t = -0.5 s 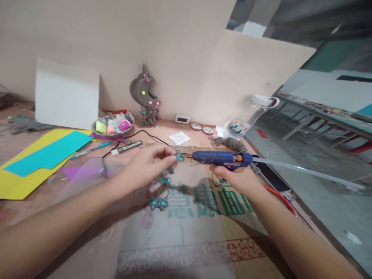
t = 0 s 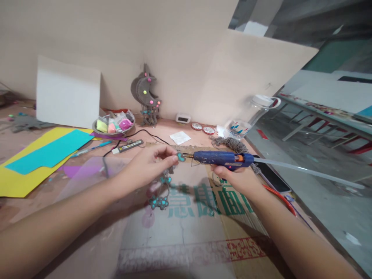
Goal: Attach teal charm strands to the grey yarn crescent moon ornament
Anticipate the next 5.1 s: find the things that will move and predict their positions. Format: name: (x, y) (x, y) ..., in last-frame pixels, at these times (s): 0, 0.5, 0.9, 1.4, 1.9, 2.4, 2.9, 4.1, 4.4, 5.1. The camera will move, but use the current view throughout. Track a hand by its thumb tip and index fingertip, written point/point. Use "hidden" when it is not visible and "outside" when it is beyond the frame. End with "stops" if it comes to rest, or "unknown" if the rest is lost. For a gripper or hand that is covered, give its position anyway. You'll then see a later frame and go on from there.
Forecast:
teal charm strand: (179, 160) (179, 159) (178, 159) (179, 157) (175, 148) (172, 149) (176, 161) (177, 163) (177, 165) (181, 170)
blue hot glue gun: (224, 159) (224, 159) (222, 161) (224, 139) (193, 128) (192, 131) (195, 134) stops
loose length of grey yarn: hidden hidden hidden hidden hidden hidden (219, 177) (211, 161) (209, 161) (217, 162)
left hand: (178, 157)/(176, 161) (178, 157)/(176, 161) (177, 156)/(175, 159) (179, 156)/(177, 159) (174, 147)/(171, 147) (172, 145)/(170, 149) (177, 155)/(173, 158) (180, 157)/(175, 162) (181, 158)/(176, 162) (181, 164)/(178, 168)
right hand: (212, 166)/(209, 158) (210, 166)/(209, 158) (210, 167)/(212, 167) (216, 146)/(212, 148) (193, 132)/(194, 130) (194, 137)/(196, 133) (226, 155)/(224, 155) (232, 150)/(229, 149) (220, 155)/(220, 154) (221, 152)/(221, 153)

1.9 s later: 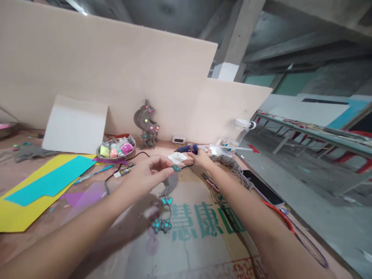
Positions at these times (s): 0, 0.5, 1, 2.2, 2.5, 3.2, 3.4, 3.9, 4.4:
teal charm strand: (176, 169) (173, 171) (176, 181) (177, 183) (178, 184) (181, 189) (190, 207) (175, 192) (174, 192)
loose length of grey yarn: hidden hidden (217, 195) (207, 179) (206, 179) (211, 179) (203, 198) (215, 190) (192, 201)
left hand: (175, 169)/(172, 169) (173, 167)/(171, 171) (177, 175)/(174, 178) (180, 177)/(175, 182) (181, 178)/(176, 182) (181, 183)/(178, 188) (189, 202)/(188, 205) (176, 183)/(173, 187) (176, 184)/(175, 188)
right hand: (188, 152)/(190, 150) (190, 156)/(191, 153) (220, 172)/(218, 173) (224, 167)/(222, 167) (215, 172)/(215, 171) (213, 170)/(214, 171) (201, 188)/(199, 189) (218, 186)/(211, 182) (205, 181)/(208, 189)

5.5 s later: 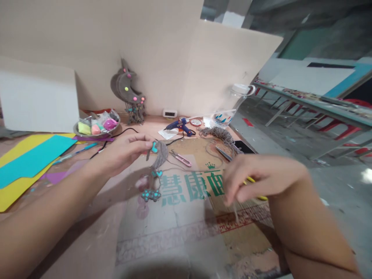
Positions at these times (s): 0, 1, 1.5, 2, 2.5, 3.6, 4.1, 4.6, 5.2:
teal charm strand: (153, 150) (175, 174) (174, 166) (176, 167) (176, 167) (178, 167) (177, 171) stops
loose length of grey yarn: (232, 201) (182, 170) (193, 166) (184, 169) (183, 174) (182, 173) hidden hidden hidden
left hand: (154, 145)/(153, 148) (175, 168)/(173, 172) (174, 162)/(171, 165) (176, 163)/(174, 166) (176, 163)/(174, 166) (178, 165)/(179, 164) (176, 167)/(179, 169) (178, 169)/(178, 173) (178, 171)/(178, 174)
right hand: (235, 200)/(233, 206) (179, 162)/(177, 162) (195, 151)/(188, 145) (193, 165)/(184, 164) (195, 168)/(182, 170) (185, 170)/(181, 161) (182, 171)/(176, 163) (192, 168)/(183, 172) (184, 167)/(180, 167)

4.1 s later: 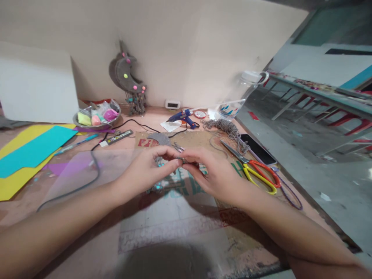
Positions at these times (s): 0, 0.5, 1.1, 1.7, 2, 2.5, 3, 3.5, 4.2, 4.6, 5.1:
teal charm strand: (181, 164) (184, 166) (183, 165) (182, 164) (183, 162) (182, 159) (183, 160) (184, 160) (175, 150) (177, 150) (178, 153)
pink thread snips: (178, 147) (178, 147) (178, 147) (178, 147) (178, 147) (178, 147) (178, 147) (178, 147) (178, 147) (186, 151) (186, 153)
loose length of grey yarn: hidden hidden hidden (190, 164) (189, 165) (188, 166) (189, 169) (186, 167) (181, 164) (175, 164) (175, 164)
left hand: (180, 161)/(183, 162) (181, 163)/(181, 166) (182, 165)/(182, 168) (182, 161)/(179, 166) (180, 159)/(178, 164) (179, 154)/(180, 147) (174, 149)/(174, 164) (182, 161)/(182, 163) (172, 146)/(169, 152) (175, 147)/(171, 153) (177, 150)/(171, 156)
right hand: (186, 165)/(179, 156) (196, 162)/(187, 165) (188, 160)/(184, 160) (192, 157)/(193, 159) (184, 166)/(186, 162) (189, 159)/(189, 159) (190, 158)/(189, 159) (189, 159)/(189, 160) (221, 129)/(214, 132) (188, 154)/(186, 146) (185, 157)/(184, 152)

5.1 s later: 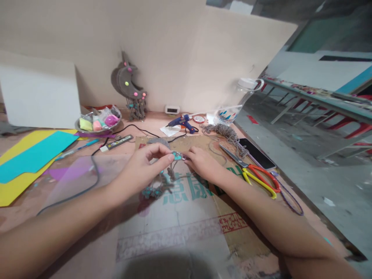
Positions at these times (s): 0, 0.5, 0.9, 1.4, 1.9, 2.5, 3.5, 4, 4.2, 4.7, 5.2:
teal charm strand: (176, 158) (174, 157) (173, 158) (174, 159) (175, 159) (176, 161) (176, 166) (176, 166) (176, 167) (176, 166) (182, 168)
pink thread snips: (185, 157) (202, 131) (184, 153) (184, 155) (185, 154) (190, 147) (185, 163) (185, 164) (185, 164) (189, 149) (189, 156)
loose length of grey yarn: (173, 169) (172, 166) hidden hidden hidden hidden (181, 174) (182, 174) (182, 175) (183, 175) hidden
left hand: (175, 155)/(170, 161) (173, 153)/(168, 160) (172, 155)/(169, 160) (174, 156)/(171, 163) (176, 155)/(172, 162) (175, 160)/(172, 165) (176, 163)/(174, 168) (176, 163)/(173, 168) (176, 164)/(173, 169) (175, 162)/(174, 167) (180, 169)/(178, 171)
right hand: (184, 162)/(183, 157) (204, 137)/(198, 128) (191, 157)/(184, 146) (192, 158)/(185, 148) (193, 157)/(186, 148) (193, 153)/(188, 145) (189, 166)/(185, 160) (189, 167)/(185, 161) (189, 166)/(184, 162) (194, 153)/(189, 144) (194, 150)/(193, 153)

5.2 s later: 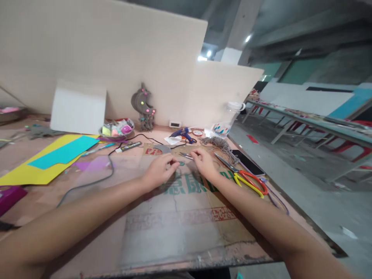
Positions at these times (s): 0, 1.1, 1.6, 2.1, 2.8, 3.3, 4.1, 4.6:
teal charm strand: (181, 164) (174, 164) (173, 164) (173, 165) (175, 165) (181, 159) (180, 160) (173, 165)
loose length of grey yarn: hidden hidden hidden hidden (169, 164) (174, 159) (174, 158) hidden
left hand: (179, 163)/(178, 167) (172, 165)/(172, 164) (172, 165)/(172, 165) (172, 165)/(173, 163) (161, 153)/(159, 161) (168, 160)/(163, 161) (174, 165)/(174, 171) (171, 166)/(171, 166)
right hand: (191, 152)/(190, 156) (176, 163)/(175, 165) (174, 165)/(174, 166) (175, 164)/(175, 165) (177, 161)/(178, 164) (184, 155)/(184, 160) (182, 157)/(184, 160) (177, 165)/(177, 165)

